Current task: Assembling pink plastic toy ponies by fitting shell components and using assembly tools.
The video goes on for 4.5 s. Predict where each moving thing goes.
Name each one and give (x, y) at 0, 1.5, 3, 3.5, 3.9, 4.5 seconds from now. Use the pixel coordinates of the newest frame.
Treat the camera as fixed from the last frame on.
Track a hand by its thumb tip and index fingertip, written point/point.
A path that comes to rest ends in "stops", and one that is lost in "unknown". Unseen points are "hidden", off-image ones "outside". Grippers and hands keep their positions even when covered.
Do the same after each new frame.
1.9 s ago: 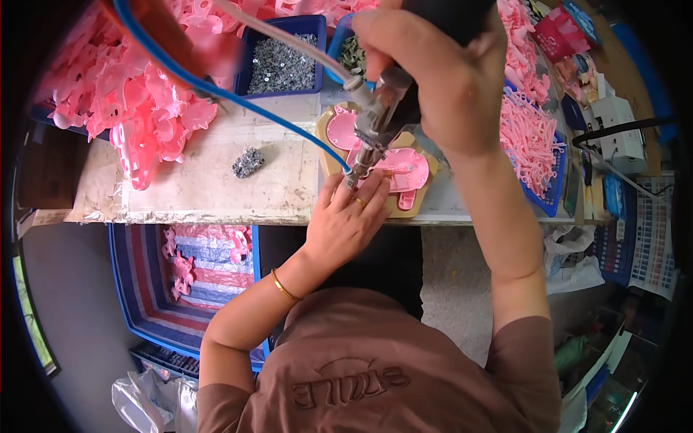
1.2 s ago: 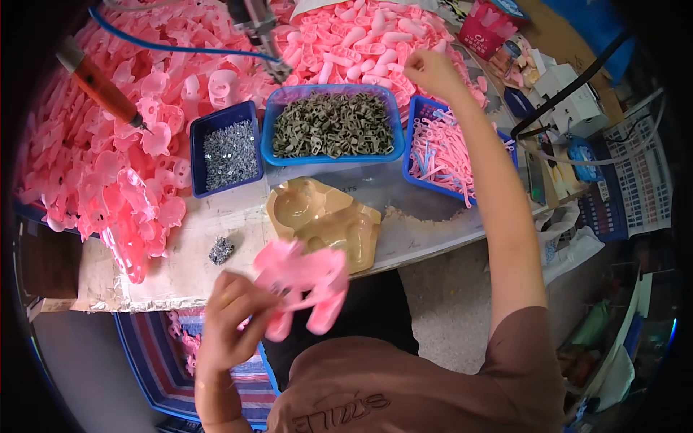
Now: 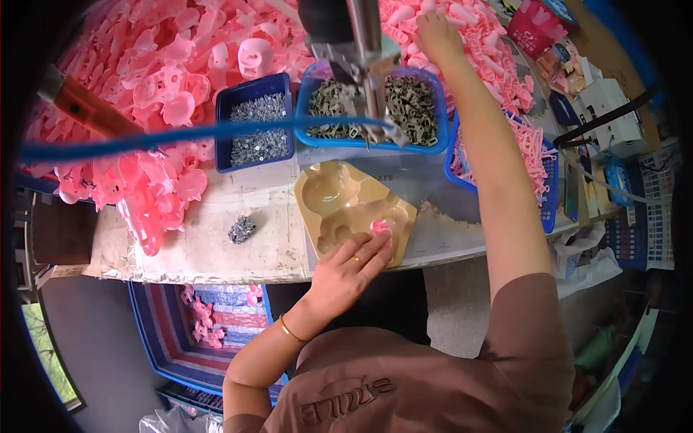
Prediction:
pink pony half shell: hidden (181, 186) (359, 211) (357, 211) (363, 216) (370, 213)
pink pony leg: (380, 228) (391, 254) stops
left hand: (372, 265)/(388, 248) (197, 186)/(182, 179) (359, 257)/(338, 199) (356, 255)/(342, 199) (362, 252)/(350, 201) (380, 235)/(373, 196)
right hand: (415, 33)/(421, 23) (348, 233)/(345, 223) (387, 244)/(371, 236) (385, 244)/(365, 235) (404, 237)/(408, 227) (399, 251)/(401, 245)

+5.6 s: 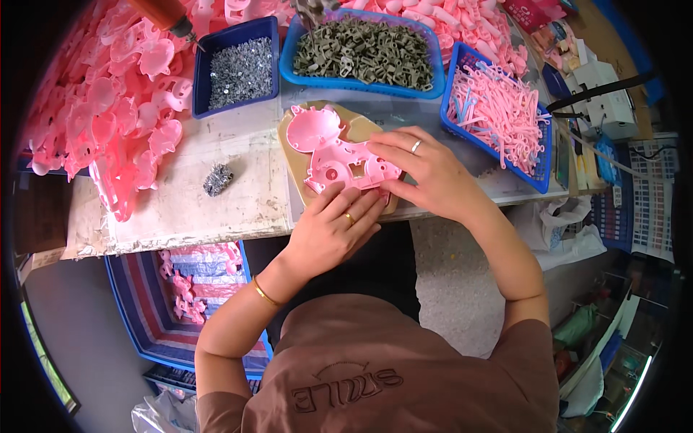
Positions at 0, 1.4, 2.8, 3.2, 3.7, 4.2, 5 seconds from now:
small olive plastic connector: hidden hidden (373, 133) (346, 138) (363, 152) (363, 160) (359, 171)
left hand: (369, 224)/(383, 199) (366, 229)/(384, 200) (370, 138)/(377, 124) (347, 140)/(357, 135) (358, 153)/(366, 148) (352, 148)/(365, 153) (354, 157)/(364, 155)
right hand: (389, 182)/(372, 148) (385, 185)/(378, 159) (378, 143)/(376, 122) (485, 141)/(490, 135) (510, 113)/(519, 103) (529, 97)/(525, 80) (383, 170)/(386, 164)

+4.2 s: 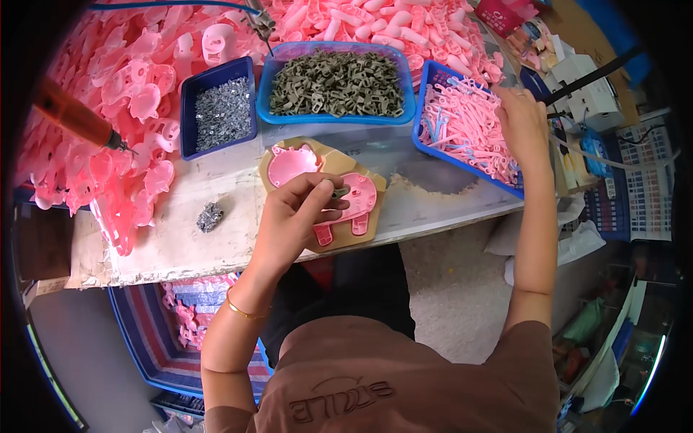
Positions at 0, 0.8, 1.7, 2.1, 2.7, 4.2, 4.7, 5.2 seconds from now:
small olive plastic connector: (339, 192) (336, 202) (324, 193) (320, 208) (313, 208) hidden hidden hidden
thin pink linkage rod: hidden (355, 195) (346, 193) (336, 203) hidden (355, 194) (356, 190) (358, 186)
left hand: (326, 181)/(341, 184) (330, 189)/(341, 186) (328, 201)/(330, 185) (282, 197)/(283, 173) (306, 225)/(302, 185) (336, 214)/(336, 195) (342, 202)/(337, 196) (342, 198)/(336, 196)
right hand: (502, 105)/(497, 89) (358, 199)/(361, 193) (343, 203)/(340, 193) (334, 205)/(326, 195) (333, 204)/(327, 200) (371, 190)/(366, 181) (372, 185)/(364, 177) (371, 183)/(366, 175)

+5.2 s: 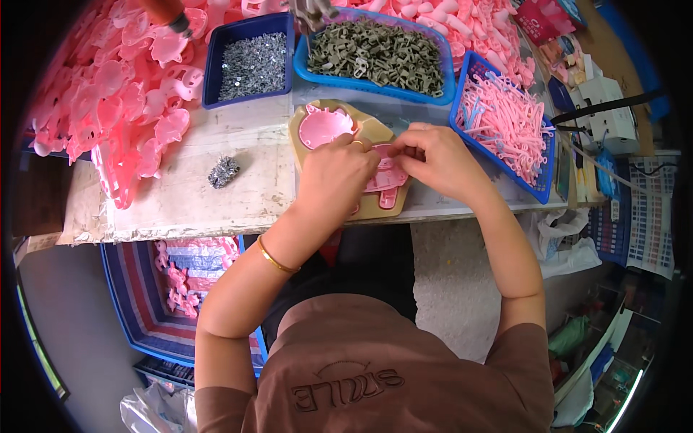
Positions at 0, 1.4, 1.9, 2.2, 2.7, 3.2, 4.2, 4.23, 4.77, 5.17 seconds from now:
orange electric screwdriver: (165, 11) outside (317, 4) (354, 15) (364, 30) (437, 55) (445, 66) (444, 68) (442, 78) (401, 55)
thin pink linkage rod: (386, 162) (365, 168) stops
left hand: (369, 171)/(362, 169) (266, 92)/(253, 88) (318, 135)/(306, 127) (339, 154)/(322, 147) (345, 165)/(331, 156) (373, 185)/(368, 159) (382, 201)/(378, 173) stops
right hand: (402, 160)/(396, 152) (235, 8)/outside (236, 37)/(242, 35) (258, 58)/(267, 55) (282, 67)/(282, 56) (351, 111)/(341, 76) (389, 101)/(381, 81) (389, 100)/(381, 80) (385, 104)/(388, 99) (346, 113)/(355, 81)

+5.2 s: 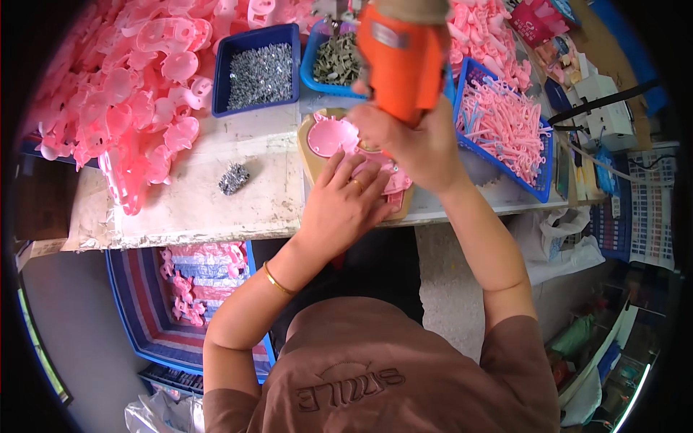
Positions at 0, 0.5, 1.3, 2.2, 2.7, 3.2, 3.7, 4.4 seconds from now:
black pneumatic screwdriver with blue hose: (338, 9) (338, 9) (391, 64) (376, 94) (439, 13) outside outside outside
orange electric screwdriver: (403, 63) (80, 61) stops
pink pony half shell: (357, 157) (357, 157) (357, 157) (357, 157) (361, 159) (333, 169) (249, 197) (247, 201)
pink pony leg: (396, 200) (396, 200) (396, 200) (396, 200) (365, 193) (326, 185) (230, 245) (245, 238)
pink pony leg: hidden hidden hidden hidden hidden (353, 218) (290, 225) (294, 223)
left hand: (390, 205)/(384, 176) (356, 215)/(358, 196) (370, 218)/(372, 180) (371, 216)/(369, 180) (389, 200)/(387, 185) (299, 180)/(305, 167) (222, 262)/(228, 234) (236, 251)/(229, 217)

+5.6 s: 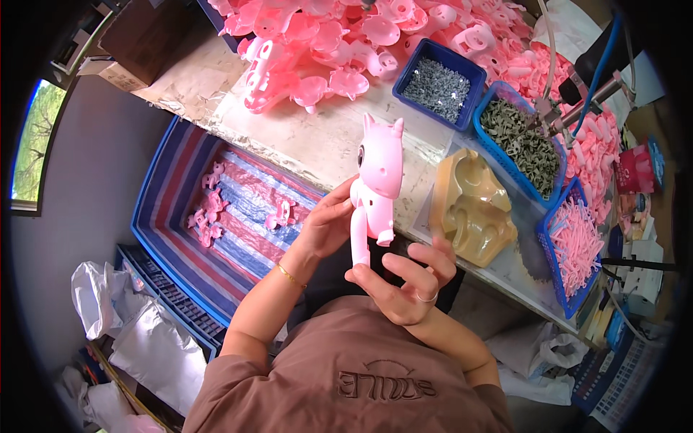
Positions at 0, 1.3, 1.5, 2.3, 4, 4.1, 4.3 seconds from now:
pink pony half shell: (376, 182) (384, 166) (387, 166) (371, 155) (361, 159) (363, 159) (385, 148)
pink pony leg: hidden (360, 207) (352, 195) (339, 191) hidden hidden hidden
pink pony leg: (360, 238) (385, 213) (384, 212) (404, 191) (360, 213) (360, 212) (364, 183)
left hand: (349, 202)/(370, 174) (351, 195)/(370, 168) (357, 193)/(360, 157) (363, 192)/(334, 155) (357, 203)/(347, 167) (359, 204)/(349, 167) (362, 198)/(357, 162)
right hand: (353, 273)/(361, 266) (378, 249)/(395, 237) (377, 248)/(396, 234) (406, 204)/(409, 191) (384, 221)/(388, 204) (384, 217)/(388, 197) (383, 202)/(384, 188)

